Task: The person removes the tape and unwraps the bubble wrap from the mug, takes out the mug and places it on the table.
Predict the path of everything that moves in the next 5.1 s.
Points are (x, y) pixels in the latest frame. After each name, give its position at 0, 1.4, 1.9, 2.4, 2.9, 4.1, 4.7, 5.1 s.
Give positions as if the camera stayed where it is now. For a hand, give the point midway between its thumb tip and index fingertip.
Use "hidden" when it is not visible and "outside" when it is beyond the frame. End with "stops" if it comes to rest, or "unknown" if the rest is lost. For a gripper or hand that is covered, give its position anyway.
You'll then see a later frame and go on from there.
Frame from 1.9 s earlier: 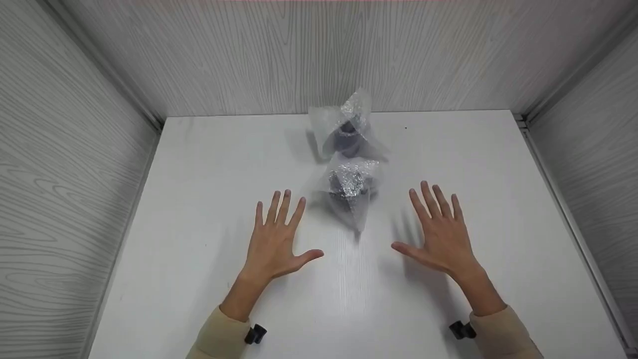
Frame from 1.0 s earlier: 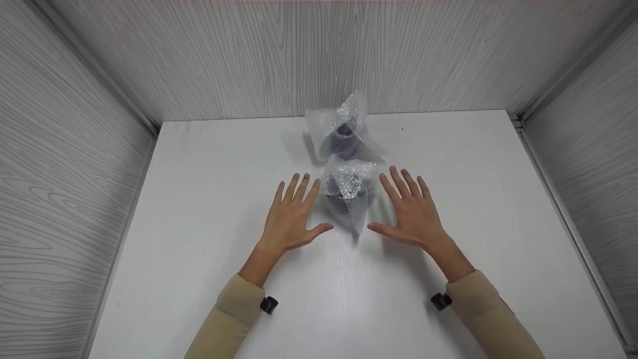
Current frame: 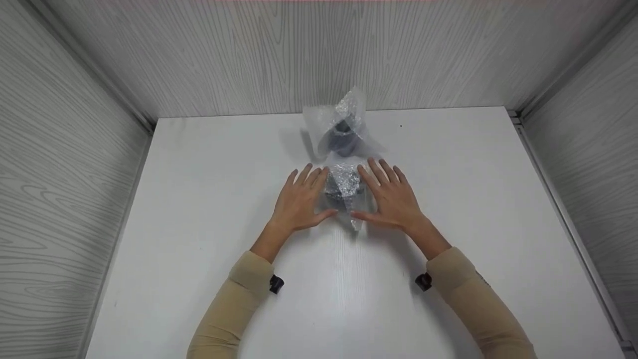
dark gray mug: (344, 185) (343, 189) (342, 195) (343, 203) (346, 208) (349, 217) stops
clear bubble wrap sheet: (345, 189) (344, 192) (343, 198) (344, 205) (346, 211) stops
left hand: (328, 185) (326, 187) (325, 195) (327, 207) (329, 216) (331, 224) stops
right hand: (351, 185) (349, 187) (349, 190) (350, 197) (351, 200) (355, 209) (349, 208) (342, 206)

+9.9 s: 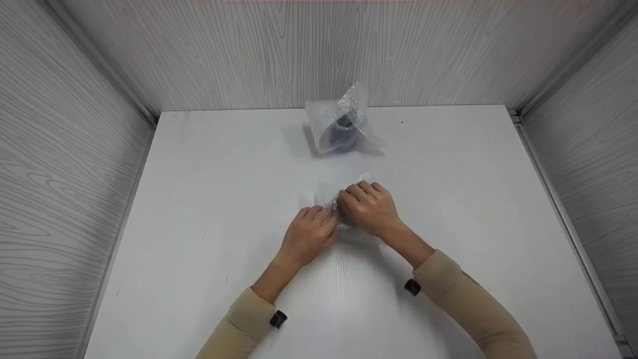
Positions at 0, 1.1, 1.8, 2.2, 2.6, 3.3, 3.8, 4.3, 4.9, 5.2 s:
clear bubble wrap sheet: (342, 207) (346, 211) (348, 212) (351, 212) (353, 213) (356, 213) (359, 213) (362, 213) (365, 213) (367, 213)
right hand: (337, 188) (348, 190) (356, 192) (365, 193) (373, 192) (387, 193) (396, 193) (405, 192) (417, 189) (421, 188)

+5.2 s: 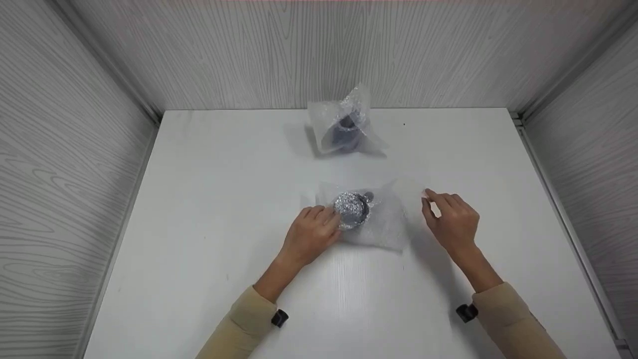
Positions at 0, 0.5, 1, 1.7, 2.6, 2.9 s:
right hand: (422, 190) (428, 190) (430, 192) (430, 196) (429, 201) (431, 202)

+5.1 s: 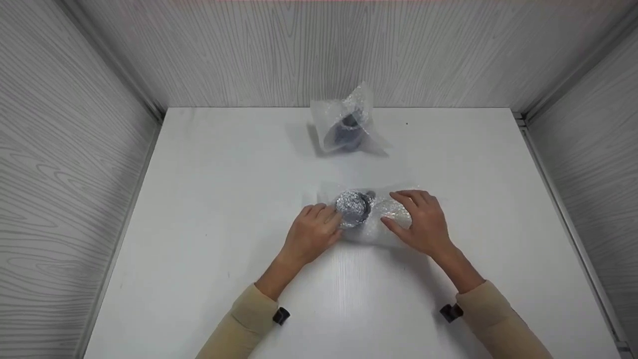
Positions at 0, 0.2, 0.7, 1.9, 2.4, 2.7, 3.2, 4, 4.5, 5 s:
left hand: (336, 216) (336, 216) (336, 216) (337, 216) (336, 216) (337, 215) (335, 214) (328, 213) (323, 210) (318, 207)
right hand: (382, 202) (376, 202) (364, 205) stops

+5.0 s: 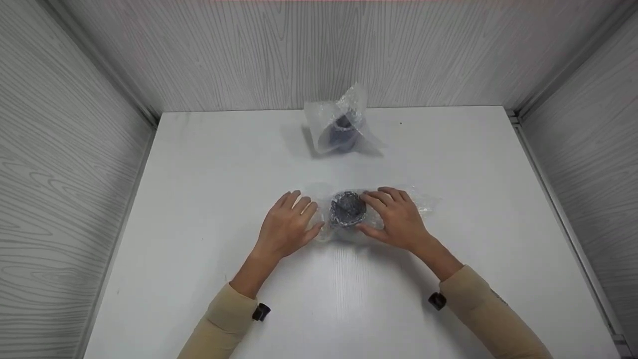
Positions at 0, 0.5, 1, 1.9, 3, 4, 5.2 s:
clear bubble wrap sheet: (355, 212) (353, 213) (351, 213) (349, 215) (347, 215) stops
left hand: (313, 209) (308, 205) (300, 202) (285, 202) (273, 208) (261, 210) (258, 222)

